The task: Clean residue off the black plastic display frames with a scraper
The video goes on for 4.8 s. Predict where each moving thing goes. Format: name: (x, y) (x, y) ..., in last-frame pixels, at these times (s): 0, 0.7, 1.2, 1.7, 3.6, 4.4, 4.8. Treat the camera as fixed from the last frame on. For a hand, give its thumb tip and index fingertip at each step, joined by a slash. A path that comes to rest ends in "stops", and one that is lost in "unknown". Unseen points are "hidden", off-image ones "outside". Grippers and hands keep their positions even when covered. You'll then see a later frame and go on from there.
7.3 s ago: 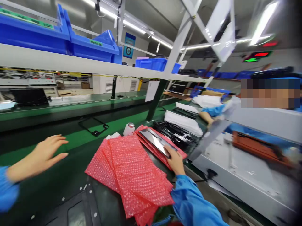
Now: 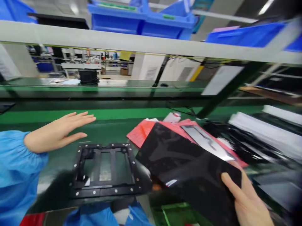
left hand: (85, 136)/(95, 121) (80, 167)/(85, 154) (80, 167)/(84, 153) (81, 168)/(85, 154) (87, 162)/(87, 146) (79, 181)/(82, 159) (78, 180)/(83, 158)

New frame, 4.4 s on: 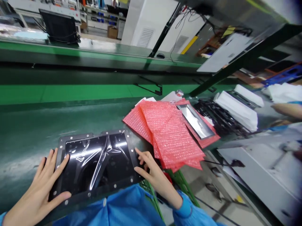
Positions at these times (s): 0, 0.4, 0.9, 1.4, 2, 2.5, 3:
glossy black display panel: (97, 163) (98, 165) (98, 164) (97, 166) (99, 167) (68, 83) (67, 78)
left hand: (68, 185)/(67, 158) (65, 186)/(68, 160) (74, 183)/(65, 161) (75, 185)/(62, 163) (66, 183)/(62, 166) (39, 81)/(36, 79) (83, 63)/(76, 67)
right hand: (138, 167)/(134, 150) (134, 174)/(133, 143) (130, 160)/(128, 144) (104, 141)/(95, 134) (105, 138)/(98, 129) (146, 145)/(142, 131) (204, 155)/(201, 145)

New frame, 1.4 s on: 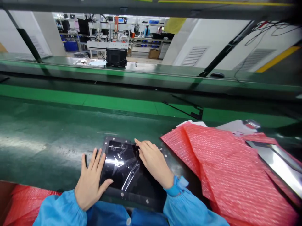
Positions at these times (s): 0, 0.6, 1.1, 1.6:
glossy black display panel: (132, 169) (136, 170) (122, 95) (121, 90)
left hand: (111, 178)/(107, 154) (107, 171)/(108, 156) (107, 92)/(104, 90) (136, 81)/(128, 83)
right hand: (141, 150)/(134, 141) (145, 146)/(141, 136) (197, 167)/(194, 150) outside

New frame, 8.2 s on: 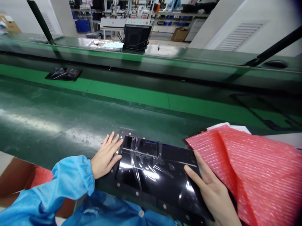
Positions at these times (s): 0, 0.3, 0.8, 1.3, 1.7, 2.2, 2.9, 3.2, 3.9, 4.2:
glossy black display panel: (158, 173) (157, 174) (159, 175) (152, 170) (153, 170) (149, 177) (149, 175) (147, 175) (142, 174) (144, 173)
left hand: (119, 155)/(124, 139) (118, 156)/(127, 144) (121, 163)/(128, 146) (123, 171)/(127, 147) (130, 154)/(131, 137) (119, 156)/(126, 141) (120, 157)/(128, 141) (122, 157)/(128, 140) (106, 175)/(115, 153) (113, 176)/(119, 154)
right hand: (186, 163)/(197, 150) (185, 166)/(198, 154) (184, 167)/(199, 155) (194, 170)/(195, 159) (197, 164)/(193, 152) (190, 161)/(188, 153) (181, 160)/(188, 155) (180, 156)/(188, 156) (189, 220)/(192, 182) (184, 214)/(195, 180)

